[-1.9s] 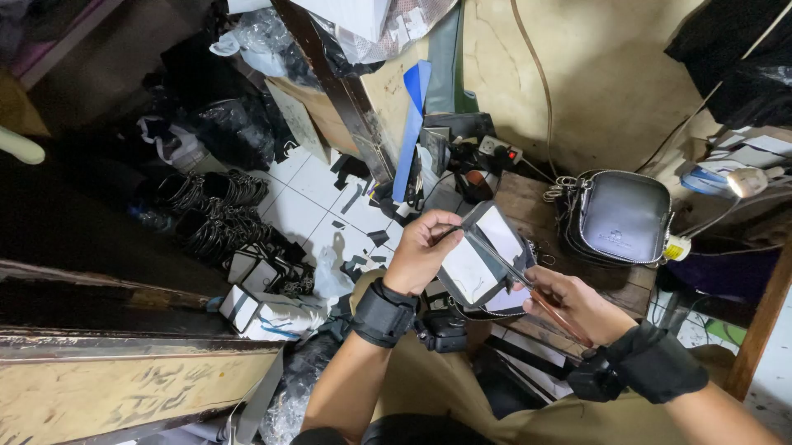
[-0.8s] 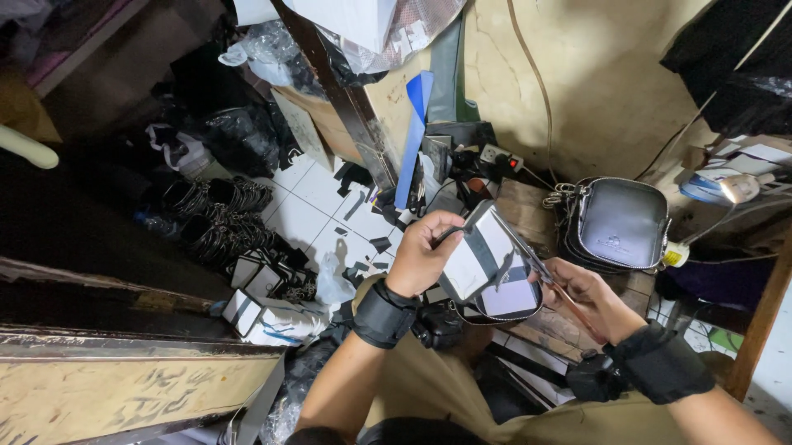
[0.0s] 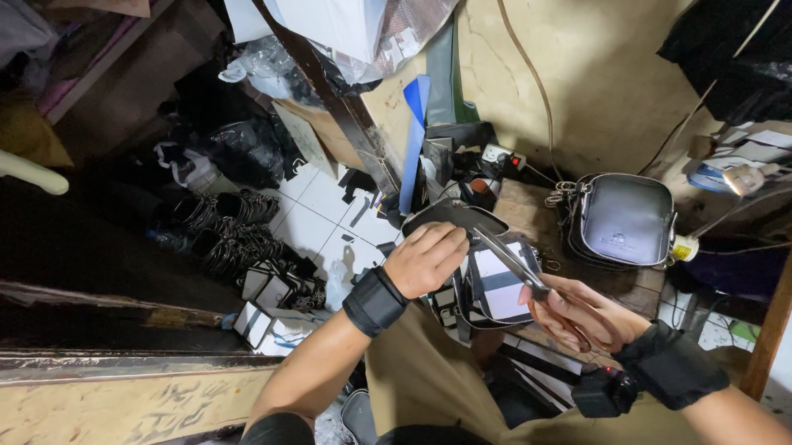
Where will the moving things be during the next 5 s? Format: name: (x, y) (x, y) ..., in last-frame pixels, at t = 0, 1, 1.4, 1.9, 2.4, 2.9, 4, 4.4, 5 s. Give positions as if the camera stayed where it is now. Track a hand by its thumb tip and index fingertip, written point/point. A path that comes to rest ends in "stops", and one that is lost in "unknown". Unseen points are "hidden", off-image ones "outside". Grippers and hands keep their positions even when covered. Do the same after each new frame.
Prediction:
large scissors with orange-brown handles: (535, 284) (651, 219) (683, 211) (594, 231) (550, 275) (578, 279) (632, 310) stops
black zippered pouch panel with white backing: (455, 225) (521, 247) (502, 234) (474, 216) (454, 197) (449, 203) (625, 194) (616, 195) (612, 202)
black zippered pouch panel with white backing: (501, 281) (501, 281) (501, 281) (501, 281) (501, 281) (501, 281) (520, 280) (505, 279) (525, 263)
left hand: (464, 250)/(468, 243) (540, 302)/(541, 295) (494, 267)/(446, 215) (494, 237)/(476, 210) (458, 220)/(451, 202) (456, 217)/(447, 197) (518, 271)/(518, 248) (498, 264)/(491, 266) (525, 247)/(524, 244)
right hand: (550, 291)/(527, 311) (559, 238)/(576, 232) (553, 236)/(575, 229) (585, 225)/(563, 235) (562, 298)/(552, 271) (576, 298)/(586, 278) (545, 270)/(549, 263) (597, 240)/(603, 220) (620, 249)/(616, 241)

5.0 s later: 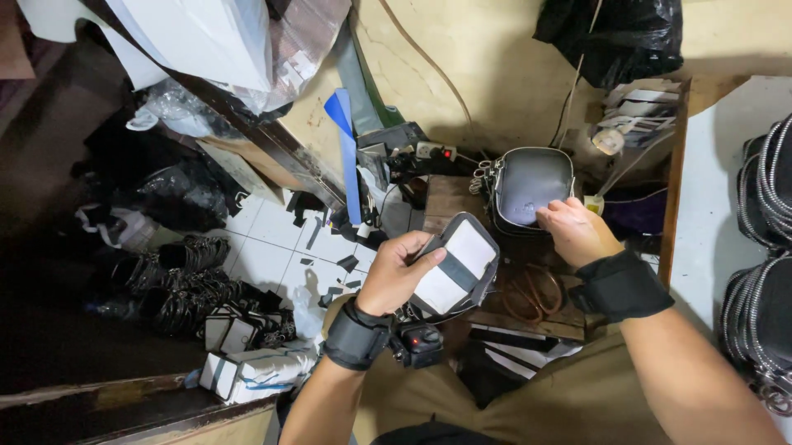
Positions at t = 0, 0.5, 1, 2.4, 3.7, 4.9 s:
black zippered pouch panel with white backing: (454, 266) (478, 259) (477, 267) (480, 257) stops
left hand: (447, 252)/(447, 248) (462, 234)/(467, 242) (477, 236)/(484, 243) (467, 234)/(478, 239) stops
right hand: (552, 228)/(546, 222) (489, 250)/(482, 233) (487, 250)/(479, 246) (501, 239)/(496, 237) stops

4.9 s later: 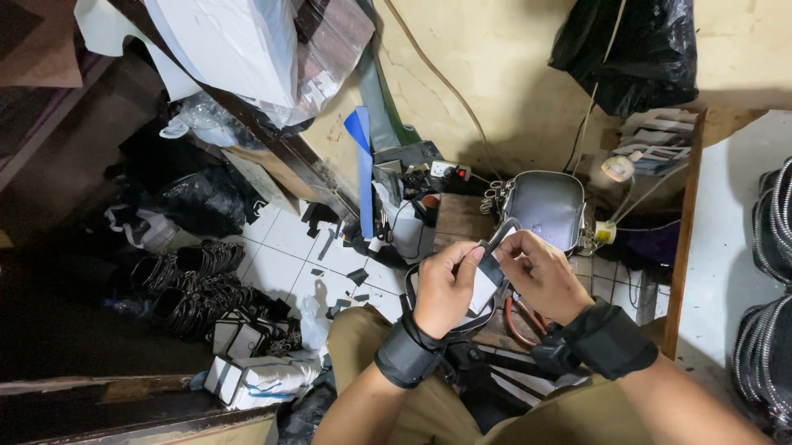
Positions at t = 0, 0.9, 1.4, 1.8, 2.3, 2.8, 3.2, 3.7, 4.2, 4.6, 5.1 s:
black zippered pouch panel with white backing: (490, 271) (491, 272) (491, 273) (487, 270) (486, 274) (487, 274) (485, 270) (482, 273) (451, 255) (458, 259) (459, 248)
left hand: (478, 247)/(485, 251) (480, 250)/(489, 254) (479, 248)/(486, 252) (471, 248)/(478, 252) (473, 247)/(479, 252) (476, 248)/(483, 253) (466, 244)/(473, 250) (465, 248)/(472, 253) (411, 231)/(417, 237) (412, 236)/(419, 241) (426, 242)/(406, 218)
right hand: (504, 257)/(504, 255) (501, 254)/(499, 249) (507, 259)/(507, 256) (500, 262)/(503, 257) (497, 262)/(498, 255) (501, 262)/(503, 259) (497, 263)/(500, 254) (491, 256)/(491, 256) (511, 241)/(506, 223) (506, 247)/(500, 227) (513, 265)/(502, 267)

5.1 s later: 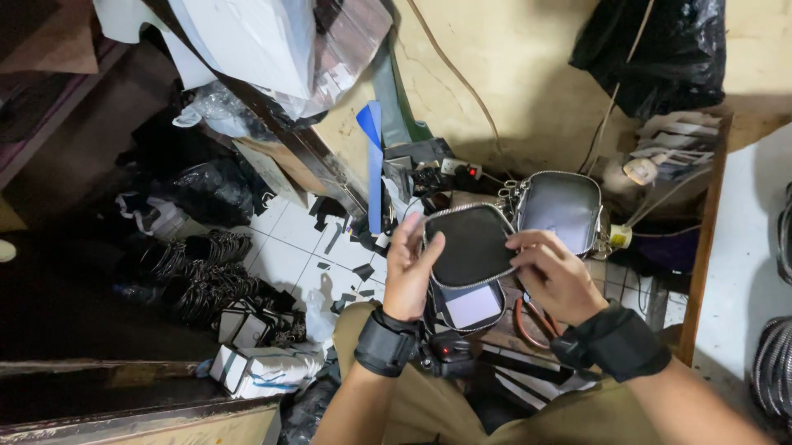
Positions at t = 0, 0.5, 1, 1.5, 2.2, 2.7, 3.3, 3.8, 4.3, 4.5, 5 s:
black zippered pouch panel with white backing: (470, 245) (466, 232) (501, 201) (501, 241) (520, 252) (520, 259) (506, 258) (508, 264) stops
left hand: (437, 237)/(417, 213) (445, 246)/(429, 215) (480, 264)/(466, 228) (485, 254)/(480, 235) (476, 258)/(475, 257) (477, 265)/(483, 265) (482, 269)/(497, 269) (481, 273)/(502, 278) stops
right hand: (524, 264)/(513, 266) (525, 265)/(513, 266) (549, 222)/(565, 207) (506, 254)/(549, 206) (547, 219)/(559, 213) (547, 217)/(557, 212) (498, 258)/(493, 245) (497, 263)/(499, 261) (506, 257)/(504, 250) (496, 264)/(499, 262) (499, 262)/(502, 262)

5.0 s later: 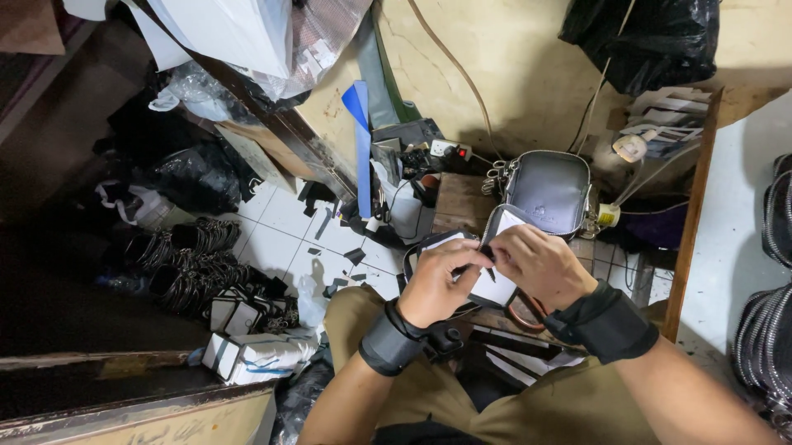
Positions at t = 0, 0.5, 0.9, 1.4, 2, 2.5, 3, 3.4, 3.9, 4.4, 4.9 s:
left hand: (476, 267)/(492, 266) (477, 266)/(488, 263) (479, 271)/(496, 269) (477, 265)/(488, 258) (479, 264)/(490, 261) (474, 257)/(483, 252) (471, 256)/(481, 250) (472, 255)/(481, 249) (470, 254)/(479, 247) (469, 259)/(479, 251) (480, 268)/(493, 262)
right hand: (493, 250)/(495, 249) (501, 254)/(494, 230) (489, 250)/(482, 240) (510, 233)/(505, 235) (492, 249)/(492, 249) (494, 247)/(494, 236) (501, 245)/(501, 240) (506, 242)/(509, 238) (511, 241)/(517, 239) (525, 225)/(526, 218) (517, 227)/(519, 226)

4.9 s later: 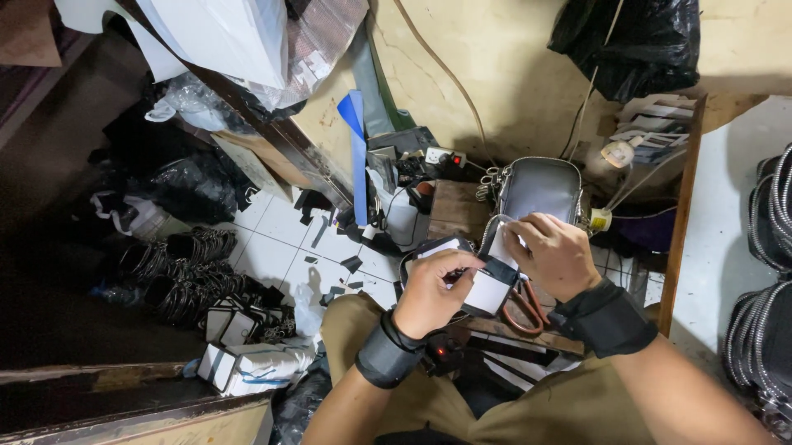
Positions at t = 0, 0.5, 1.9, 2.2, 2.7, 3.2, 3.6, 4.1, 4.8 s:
black zippered pouch panel with white backing: (496, 268) (495, 268) (483, 266) (482, 264) (487, 289) (487, 258) (479, 267) (476, 256) (475, 252)
left hand: (472, 271)/(485, 265) (471, 272)/(484, 264) (462, 264)/(472, 255) (458, 262)/(468, 251) (469, 260)/(447, 210) (465, 246)/(466, 236) (478, 259)/(482, 247) (469, 251)/(473, 243) (470, 256)/(474, 249)
right hand: (508, 230)/(511, 229) (520, 226)/(522, 226) (484, 256)/(477, 251) (523, 218)/(522, 217) (489, 249)/(490, 246) (506, 240)/(510, 221) (489, 246)/(490, 236) (499, 235)/(490, 235) (494, 240)/(494, 238)

